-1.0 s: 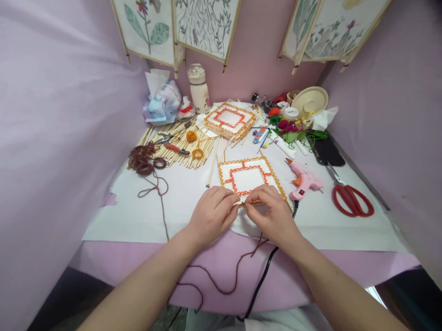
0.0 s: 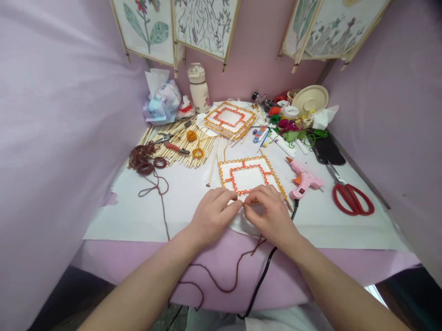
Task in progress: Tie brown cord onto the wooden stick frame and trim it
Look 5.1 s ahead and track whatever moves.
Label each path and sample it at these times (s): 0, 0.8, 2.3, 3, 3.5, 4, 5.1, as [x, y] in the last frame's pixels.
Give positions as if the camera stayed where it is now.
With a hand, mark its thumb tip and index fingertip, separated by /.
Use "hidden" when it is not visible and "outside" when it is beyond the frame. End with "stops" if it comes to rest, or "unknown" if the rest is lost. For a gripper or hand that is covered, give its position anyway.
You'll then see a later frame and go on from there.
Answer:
left hand: [237, 206]/[241, 206] [238, 206]/[242, 204] [238, 206]/[241, 205] [240, 205]/[243, 205] [244, 205]/[241, 205] [233, 190]/[232, 195] [251, 212]/[247, 212]
right hand: [247, 205]/[246, 207] [248, 204]/[248, 208] [249, 202]/[248, 205] [253, 197]/[252, 202] [247, 201]/[247, 205] [245, 206]/[244, 209] [253, 192]/[253, 200]

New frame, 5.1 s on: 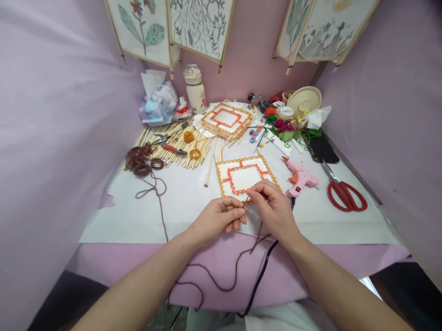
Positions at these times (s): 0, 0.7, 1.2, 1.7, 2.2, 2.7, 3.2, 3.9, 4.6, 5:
brown cord: [237, 262] [236, 264] [237, 263] [238, 262] [246, 255] [244, 256] stops
left hand: [248, 210]/[245, 211] [237, 204]/[242, 197] [243, 204]/[239, 207] [243, 195]/[241, 195] [259, 187]/[255, 185] [258, 192]/[254, 192] [265, 206]/[259, 207] [270, 209]/[261, 211] [270, 205]/[261, 203] [268, 205]/[260, 205]
right hand: [251, 191]/[250, 198] [249, 203]/[249, 210] [259, 238]/[257, 242] [266, 224]/[266, 228] [261, 190]/[263, 194] [253, 198]/[256, 202] [262, 204]/[252, 200] [260, 197]/[260, 199] [266, 191]/[264, 194] [272, 185]/[257, 185]

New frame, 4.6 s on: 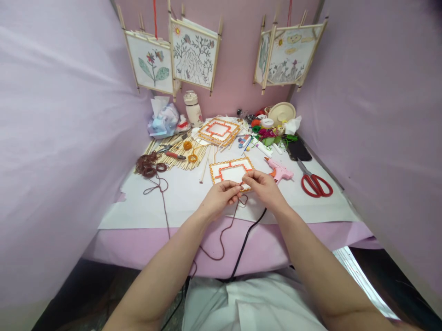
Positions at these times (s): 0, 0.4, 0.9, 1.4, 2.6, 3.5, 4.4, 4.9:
left hand: [245, 187]/[241, 189] [243, 186]/[240, 189] [243, 186]/[241, 191] [246, 190]/[245, 196] [235, 184]/[234, 186] [240, 202]/[235, 208] [238, 197]/[233, 201] [239, 200]/[235, 204]
right hand: [242, 178]/[243, 182] [247, 173]/[238, 176] [241, 181]/[241, 183] [245, 177]/[243, 180] [232, 196]/[228, 195] [238, 192]/[230, 182] [265, 186]/[259, 177] [238, 196]/[233, 193]

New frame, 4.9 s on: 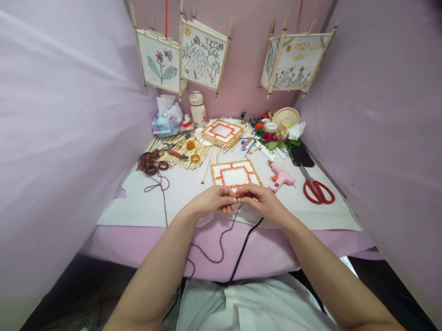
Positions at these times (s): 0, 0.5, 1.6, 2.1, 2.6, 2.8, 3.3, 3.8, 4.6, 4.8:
red-handled scissors: [314, 188] [314, 188] [279, 206] [258, 218] [256, 217] [256, 217] [266, 205] [239, 187] [243, 194] [240, 197]
left hand: [241, 202]/[237, 206] [243, 197]/[238, 202] [236, 185]/[233, 188] [232, 181]/[231, 182] [235, 182]/[233, 185] [235, 183]/[232, 186] [234, 181]/[230, 184] [227, 176]/[227, 179] [233, 182]/[233, 183] [235, 182]/[231, 183]
right hand: [240, 198]/[235, 195] [242, 196]/[240, 199] [279, 213]/[277, 207] [252, 218]/[258, 229] [248, 218]/[255, 225] [247, 222]/[256, 225] [253, 210]/[261, 210] [241, 192]/[243, 189] [241, 201]/[243, 195] [238, 203]/[241, 198]

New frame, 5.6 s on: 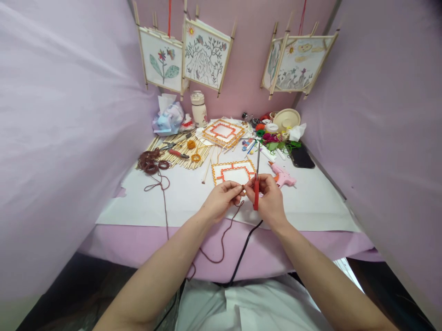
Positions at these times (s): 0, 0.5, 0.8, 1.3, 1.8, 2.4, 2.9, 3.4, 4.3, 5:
brown cord: [225, 231] [225, 231] [226, 230] [226, 230] [226, 230] [226, 231] [226, 230] [226, 230] [215, 261] [215, 262]
red-handled scissors: [257, 182] [262, 179] [261, 180] [261, 180] [258, 179] [259, 173] [259, 172] [249, 179] [236, 219] [236, 218]
left hand: [246, 187]/[242, 191] [246, 188]/[243, 192] [248, 190]/[243, 196] [247, 187]/[250, 192] [246, 193]/[248, 194] [249, 198]/[248, 201] [242, 184]/[242, 188] [236, 179]/[237, 179] [223, 171]/[224, 171] [224, 171]/[226, 170]
right hand: [245, 188]/[253, 182] [246, 187]/[255, 181] [247, 190]/[254, 183] [247, 190]/[255, 182] [245, 187]/[253, 180] [246, 181]/[255, 175] [243, 179]/[252, 176] [234, 186]/[242, 182] [232, 208]/[226, 224] [229, 208]/[223, 224]

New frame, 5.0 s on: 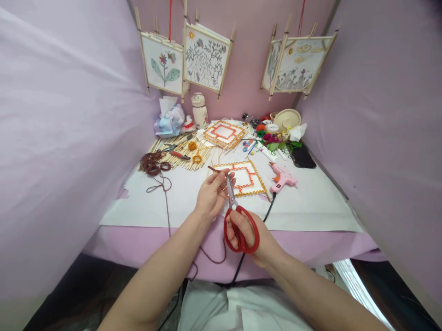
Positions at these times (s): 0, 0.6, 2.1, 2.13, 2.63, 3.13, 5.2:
brown cord: [218, 262] [225, 236] [228, 230] [228, 229] [229, 231] [230, 231] [262, 257]
red-handled scissors: [238, 218] [262, 194] [315, 191] stops
pink hot glue gun: [282, 177] [282, 177] [282, 177] [282, 177] [282, 177] [282, 177] [211, 134]
left hand: [225, 172]/[227, 171] [225, 172]/[224, 174] [246, 190]/[246, 191] [246, 190]/[247, 191] [251, 200]/[248, 202] [252, 205]/[248, 209] [214, 144]/[209, 142]
right hand: [230, 208]/[225, 224] [251, 201]/[260, 196] [271, 187]/[266, 183] [264, 187]/[260, 184] [249, 185]/[249, 185] [249, 189]/[252, 190] [310, 214]/[323, 212]

